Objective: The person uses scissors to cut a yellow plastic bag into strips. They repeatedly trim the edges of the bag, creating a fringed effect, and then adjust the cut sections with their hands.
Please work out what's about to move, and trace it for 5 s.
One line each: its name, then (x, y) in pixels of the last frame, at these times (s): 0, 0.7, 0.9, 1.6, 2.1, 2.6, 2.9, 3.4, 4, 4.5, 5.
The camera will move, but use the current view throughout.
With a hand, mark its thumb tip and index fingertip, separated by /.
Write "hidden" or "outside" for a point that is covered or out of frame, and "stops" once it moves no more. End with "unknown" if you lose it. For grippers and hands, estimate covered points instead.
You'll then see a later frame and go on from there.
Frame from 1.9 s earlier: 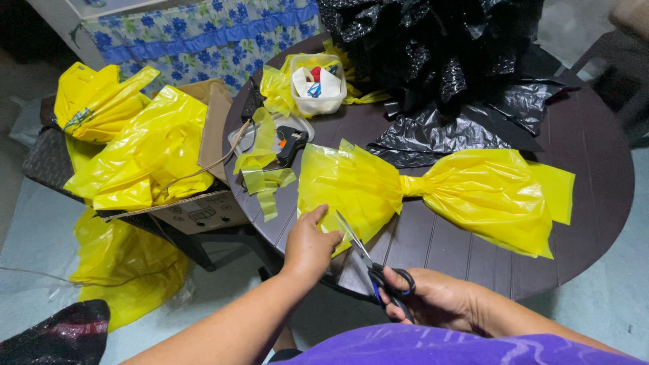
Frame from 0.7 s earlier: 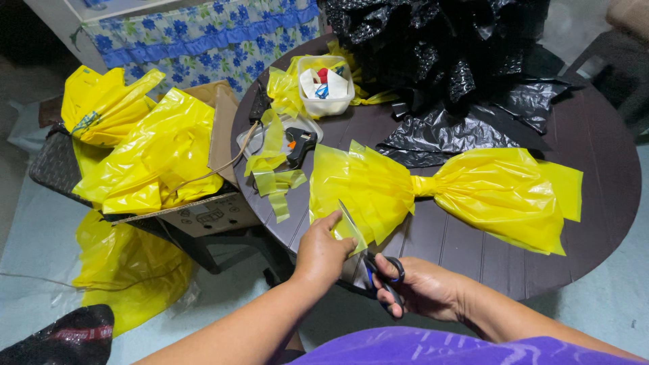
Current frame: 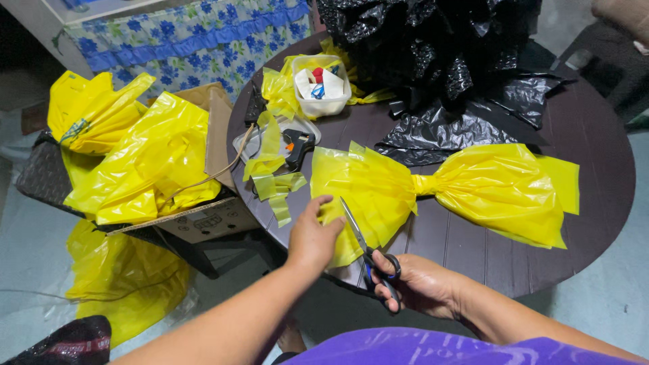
black and blue handled scissors: (369, 255) (351, 242) (346, 241) (337, 230) (334, 222) (333, 212) (334, 205) (332, 196) (330, 186) (327, 178) (282, 185)
thin yellow plastic strip: hidden hidden hidden hidden hidden hidden hidden hidden (316, 184) (311, 179) (221, 159)
left hand: (343, 221)/(328, 199) (334, 211)/(327, 189) (333, 212)/(326, 189) (333, 215)/(327, 192) (334, 216)/(326, 192) (331, 213)/(324, 188) (330, 214)/(323, 190) (328, 210)/(323, 186) (323, 207)/(319, 186) (314, 203)/(312, 182) (212, 140)/(203, 124)
right hand: (378, 252)/(377, 282) (363, 236)/(356, 270) (355, 239)/(352, 268) (346, 220)/(339, 253) (342, 211)/(335, 243) (336, 202)/(333, 230) (338, 193)/(330, 222) (335, 189)/(328, 219) (330, 180)/(324, 206) (327, 172)/(326, 195) (280, 187)/(288, 211)

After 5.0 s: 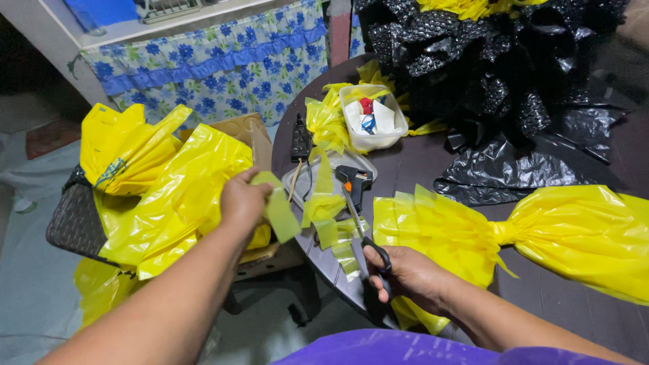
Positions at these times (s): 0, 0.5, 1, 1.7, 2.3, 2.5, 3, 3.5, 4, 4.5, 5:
black and blue handled scissors: (366, 243) (337, 230) (331, 228) (420, 269) (477, 314) (485, 319) (497, 323) (573, 299) (555, 309) (572, 312) (572, 312)
left hand: (270, 187)/(257, 169) (210, 155)/(193, 140) (210, 174)/(208, 157) (343, 235)/(342, 239) (404, 276)/(399, 283) (411, 279)/(399, 268) (413, 280)/(393, 260) (408, 292)/(400, 284) (418, 299)/(415, 293) (415, 308)/(412, 293) (420, 309)/(411, 292)
right hand: (367, 248)/(373, 273) (337, 235)/(343, 257) (328, 232)/(335, 256) (423, 275)/(426, 300) (478, 322)/(481, 344) (486, 327)/(494, 350) (498, 333)/(505, 355) (564, 321)/(590, 331) (565, 343)/(577, 322) (477, 327)/(477, 316) (452, 336)/(450, 318)

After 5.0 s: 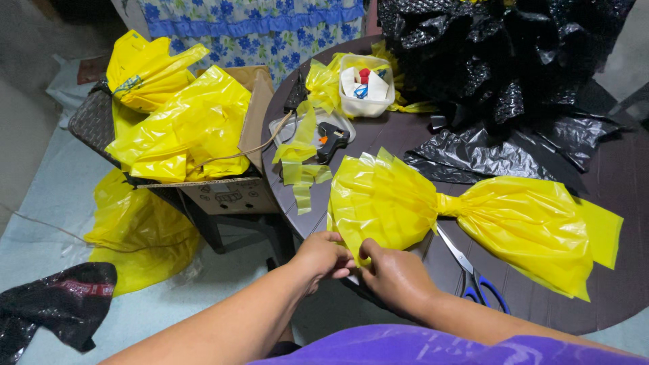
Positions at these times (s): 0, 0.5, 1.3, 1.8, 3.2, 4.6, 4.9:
left hand: (350, 252)/(350, 240) (355, 268)/(351, 249) (353, 267)/(349, 251) (357, 265)/(347, 242) stops
right hand: (361, 271)/(365, 256) (363, 269)/(367, 254) (365, 268)/(370, 256) (362, 266)/(365, 259) (368, 259)/(369, 256) stops

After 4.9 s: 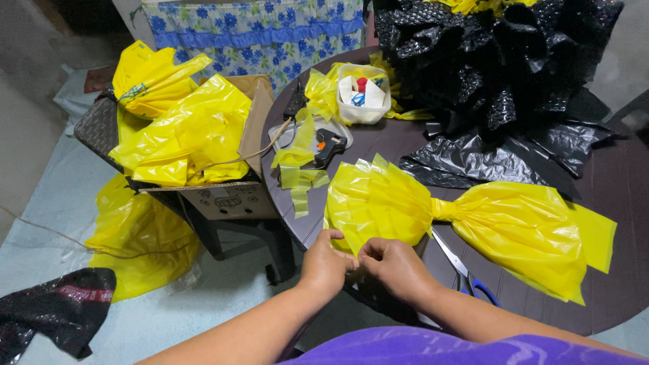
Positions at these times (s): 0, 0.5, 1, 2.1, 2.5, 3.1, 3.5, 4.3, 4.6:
knotted yellow plastic bow: (442, 210) (441, 212) (438, 215) (432, 214) (430, 212) (426, 207) (426, 204) (421, 198) (418, 195)
left hand: (353, 264)/(340, 236) (347, 266)/(335, 244) (342, 246)/(338, 244) (328, 240)/(326, 248) (326, 204)/(331, 216) (326, 203)/(327, 209) (331, 204)/(331, 209) (336, 183)/(333, 195) (338, 171)/(329, 183)
right hand: (363, 260)/(365, 261) (371, 251)/(375, 253) (372, 254)/(376, 257) (350, 217)/(355, 216) (357, 226)/(364, 226) (323, 224)/(334, 202) (343, 206)/(349, 207) (342, 181)/(351, 180) (366, 170)/(376, 177)

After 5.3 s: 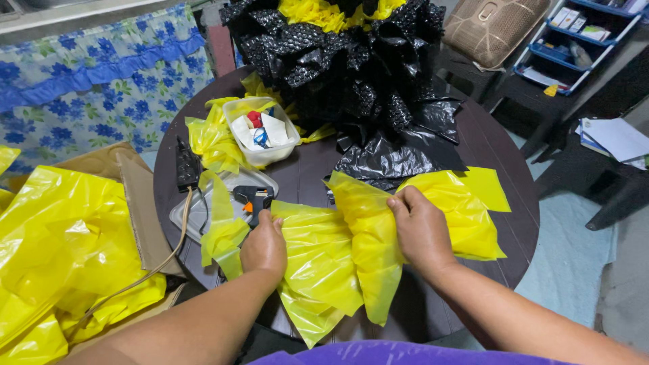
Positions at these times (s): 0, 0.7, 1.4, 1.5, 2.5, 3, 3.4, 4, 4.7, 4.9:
black and blue handled scissors: (451, 286) (451, 286) (451, 286) (451, 286) (451, 286) (451, 286) (451, 286) (451, 286) (472, 297) (473, 306)
knotted yellow plastic bow: (383, 235) (381, 226) (375, 250) (385, 252) (381, 245) (384, 242) (391, 243) (409, 248) (402, 246) (406, 252)
left hand: (280, 219)/(270, 221) (275, 211)/(264, 212) (264, 230)/(252, 231) (266, 231)/(274, 250) (280, 212)/(245, 203) (319, 225)/(301, 199) (323, 235)/(284, 215) (354, 291)/(301, 256) (364, 323)/(337, 302) (365, 330)/(338, 308)
right hand: (391, 199)/(398, 205) (482, 186)/(482, 195) (367, 190)/(375, 203) (330, 223)/(332, 226) (380, 224)/(372, 212) (377, 237)/(377, 220) (388, 241)/(391, 225) (413, 274)/(410, 258) (464, 308)/(473, 292) (469, 316)/(476, 301)

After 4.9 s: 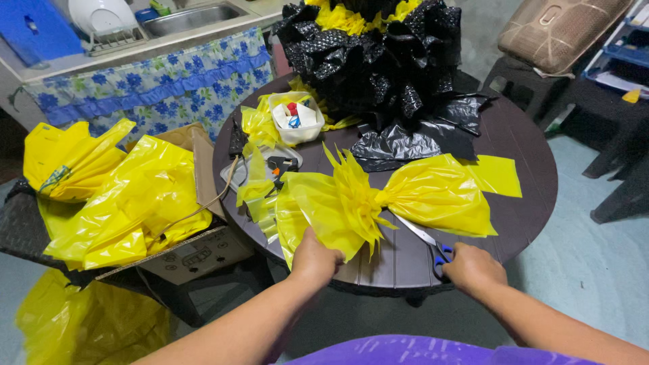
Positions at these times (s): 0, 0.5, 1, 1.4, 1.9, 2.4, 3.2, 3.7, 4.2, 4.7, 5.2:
black and blue handled scissors: (434, 245) (438, 288) (420, 279) (428, 273) (431, 273) (430, 272) (406, 261) (396, 262) (363, 252) (339, 245) (322, 244)
left hand: (341, 256)/(323, 239) (347, 255)/(329, 237) (345, 253)/(316, 229) (346, 254)/(316, 231) (345, 252)/(315, 230) (346, 251)/(317, 230) (350, 256)/(316, 231) (335, 225)/(311, 226) (319, 219)/(321, 232) (318, 223)/(320, 237) (311, 213)/(312, 231)
right hand: (445, 269)/(456, 260) (463, 302)/(443, 313) (421, 281)/(410, 299) (415, 278)/(407, 300) (413, 275)/(408, 300) (411, 273)/(407, 300) (392, 258)/(389, 292) (387, 264)/(386, 289) (369, 250)/(362, 284) (352, 242)/(347, 277) (347, 249)/(344, 275)

